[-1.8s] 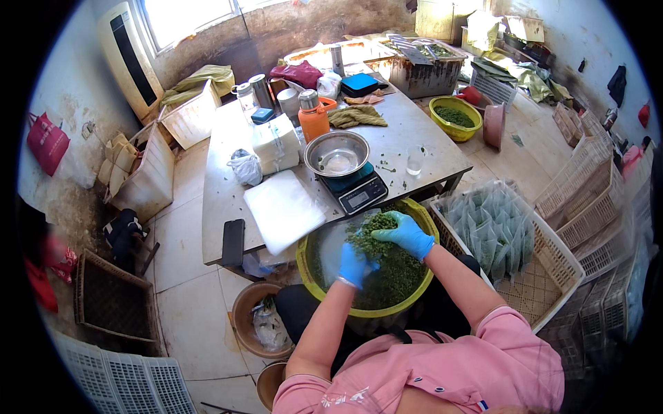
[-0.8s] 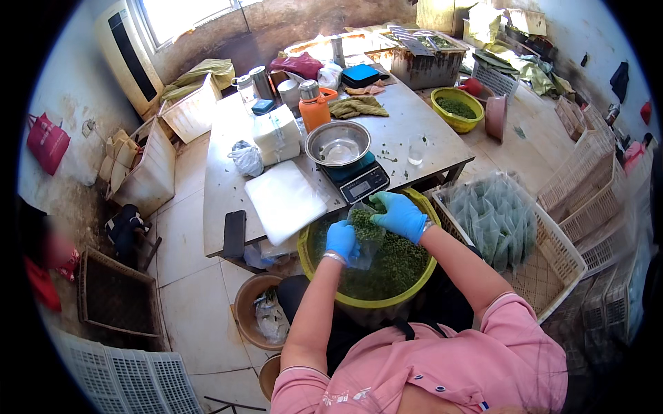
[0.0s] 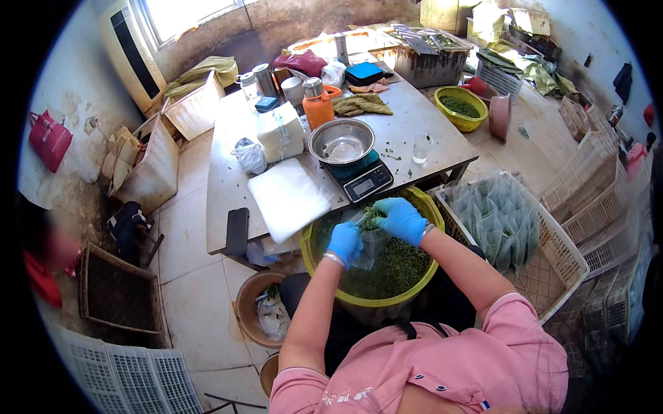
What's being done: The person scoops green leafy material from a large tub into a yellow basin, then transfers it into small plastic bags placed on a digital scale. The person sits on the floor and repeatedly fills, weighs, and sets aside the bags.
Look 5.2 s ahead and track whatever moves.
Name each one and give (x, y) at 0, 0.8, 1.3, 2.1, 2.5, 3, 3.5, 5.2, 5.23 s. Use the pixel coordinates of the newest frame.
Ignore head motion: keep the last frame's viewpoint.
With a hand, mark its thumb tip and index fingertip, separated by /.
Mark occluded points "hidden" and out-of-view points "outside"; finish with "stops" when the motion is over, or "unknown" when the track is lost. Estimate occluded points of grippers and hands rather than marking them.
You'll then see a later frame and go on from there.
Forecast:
clear plastic bag for greens: (368, 240) (365, 215) (354, 221) (348, 216) (363, 209) (362, 211) (368, 222) (366, 118) (364, 116)
left hand: (358, 228)/(366, 231) (344, 203)/(353, 199) (351, 235)/(349, 208) (340, 222)/(337, 217) (354, 222)/(353, 216) (357, 229)/(356, 225) (364, 228)/(362, 226) (319, 243)/(314, 233) (320, 243)/(316, 233)
right hand: (375, 223)/(373, 215) (385, 194)/(388, 188) (362, 196)/(363, 198) (379, 255)/(378, 226) (383, 268)/(375, 233) (393, 210)/(385, 193) (367, 187)/(363, 165) (388, 111)/(387, 113) (382, 112)/(384, 115)

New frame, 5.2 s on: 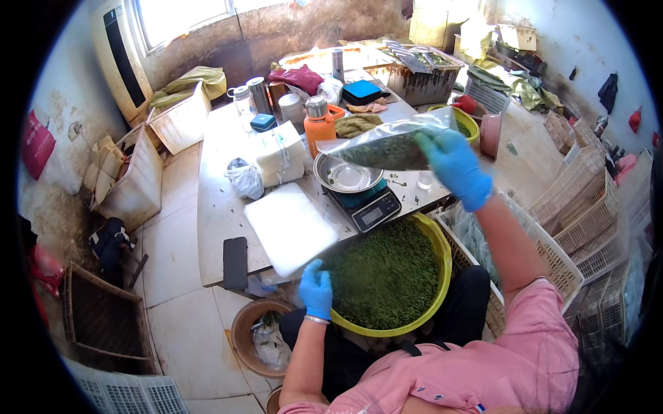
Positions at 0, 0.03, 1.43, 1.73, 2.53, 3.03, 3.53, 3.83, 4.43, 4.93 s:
clear plastic bag for greens: (387, 147) (384, 144) (366, 175) stops
left hand: (325, 274)/(320, 263) (327, 274)/(321, 263) (351, 285)/(352, 276) (364, 284)/(360, 272) (361, 284)/(358, 272) (356, 289)/(344, 274) stops
right hand: (417, 142)/(412, 143) (409, 142)/(407, 145) (387, 276)/(389, 269) (398, 244)/(399, 234) (404, 277)/(406, 271) (403, 257)/(402, 249) (388, 190)/(381, 178) (411, 277)/(412, 271) (398, 271)/(402, 268) (411, 219)/(408, 215)

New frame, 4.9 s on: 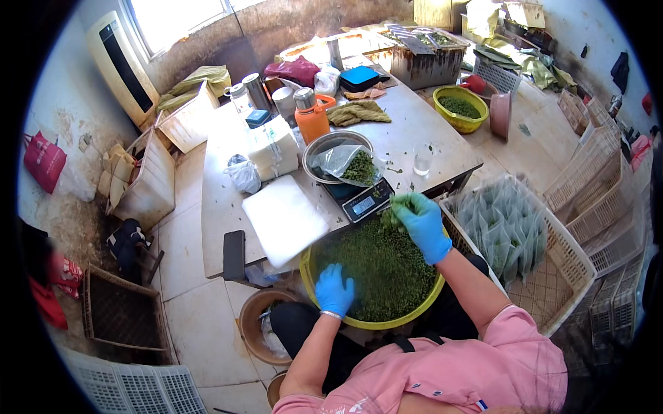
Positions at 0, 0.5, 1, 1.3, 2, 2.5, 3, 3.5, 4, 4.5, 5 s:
clear plastic cup: (423, 160) (423, 160) (423, 160) (423, 160) (423, 160) (423, 160) (418, 166) (390, 180) (401, 181) (424, 214) (422, 163)
right hand: (396, 208)/(393, 204) (397, 219)/(396, 208) (389, 259)/(395, 256) (387, 254)/(388, 244) (387, 231)/(386, 228) (422, 177)/(442, 162) (409, 177)/(422, 162) (386, 198)/(401, 180) (395, 193)/(401, 170) (419, 227)/(425, 204) (414, 173)/(428, 156)

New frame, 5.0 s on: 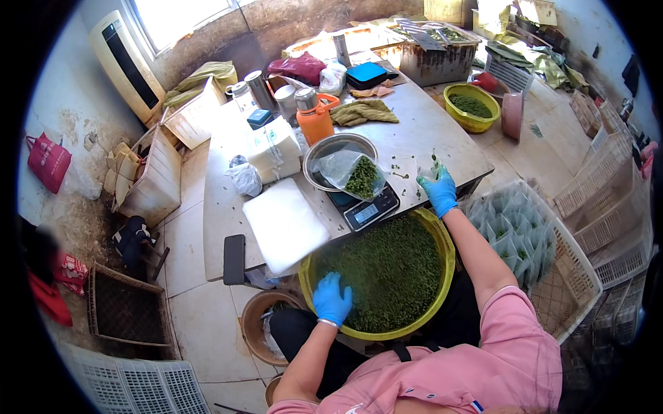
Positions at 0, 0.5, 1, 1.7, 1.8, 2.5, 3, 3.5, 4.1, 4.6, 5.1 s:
clear plastic bag for greens: (351, 173) (351, 173) (339, 141) (347, 244) (356, 244) (325, 264) (293, 266) (288, 266) (284, 266) (294, 257) (330, 146)
left hand: (348, 289)/(338, 276) (349, 290)/(338, 276) (354, 287)/(341, 272) (349, 271)/(347, 249) (359, 284)/(360, 269) (302, 289)/(297, 255) (258, 279)/(261, 255) (248, 278)/(253, 250) (246, 276)/(252, 248) (254, 270)/(262, 244) (328, 294)/(334, 276)
right hand: (418, 179)/(434, 160) (354, 217)/(358, 186) (345, 121)/(353, 122) (336, 247)/(339, 229) (347, 235)/(345, 223) (344, 245)/(323, 235) (332, 227)/(308, 231) (327, 230)/(301, 226) (325, 229)/(303, 228) (323, 221)/(307, 220) (338, 164)/(330, 157)

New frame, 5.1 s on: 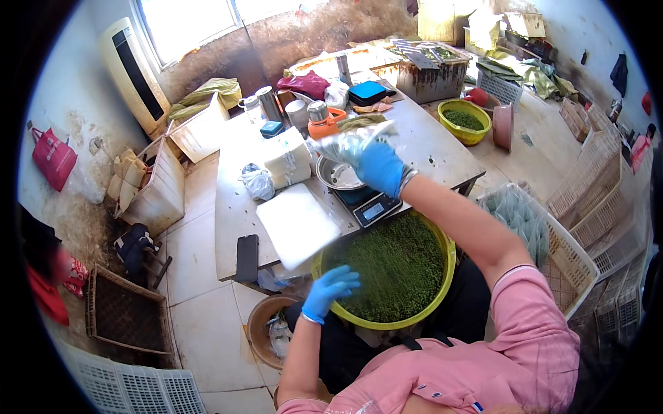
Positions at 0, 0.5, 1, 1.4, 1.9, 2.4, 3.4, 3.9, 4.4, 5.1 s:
clear plastic bag for greens: (350, 145) (366, 171) stops
clear plastic cup: (430, 174) (430, 174) (430, 174) (430, 174) (430, 174) (430, 174) (411, 178) (409, 175) (408, 175) (436, 173)
left hand: (343, 283)/(348, 269) (364, 294)/(368, 278) (363, 294)/(368, 280) (350, 285)/(348, 275) (371, 291)/(359, 269) (368, 292)/(356, 272) unknown
right hand: (357, 161)/(350, 155) (402, 261)/(401, 248) (397, 278)/(403, 276) (397, 266)/(403, 263) (398, 261)/(397, 250) (424, 185)/(444, 171) (412, 191)/(419, 167) (409, 191)/(417, 167) (410, 189)/(418, 167) (427, 179)/(440, 168)

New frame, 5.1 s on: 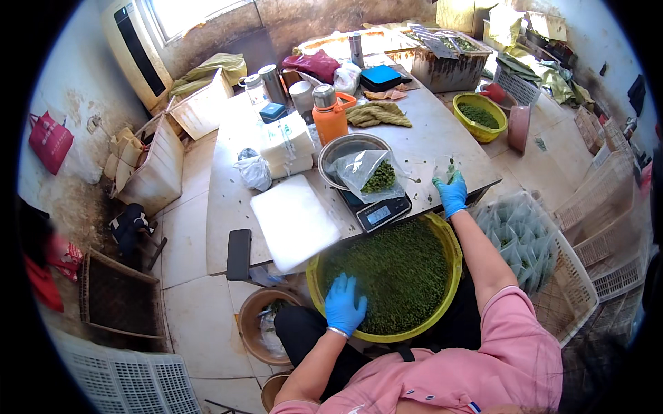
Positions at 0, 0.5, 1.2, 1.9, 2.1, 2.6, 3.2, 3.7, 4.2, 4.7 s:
clear plastic bag for greens: (370, 174) (362, 173) (410, 278) (415, 268) (390, 261) (565, 245) (538, 265) (549, 257) stops
left hand: (363, 299)/(353, 279) (363, 298)/(353, 278) (398, 302)/(397, 274) (407, 298)/(399, 279) (399, 299)/(395, 268) (464, 283)/(462, 239) (398, 302)/(391, 287) (335, 277)/(327, 261) (302, 245)/(295, 235) (308, 243)/(301, 232)
right hand: (433, 180)/(448, 169) (364, 197)/(363, 181) (384, 277)/(389, 272) (420, 308)/(421, 293) (457, 305)/(473, 256) (566, 254)/(565, 241) (543, 260)/(557, 251) (518, 247)/(523, 231) (406, 298)/(402, 287) (399, 308)/(395, 300)

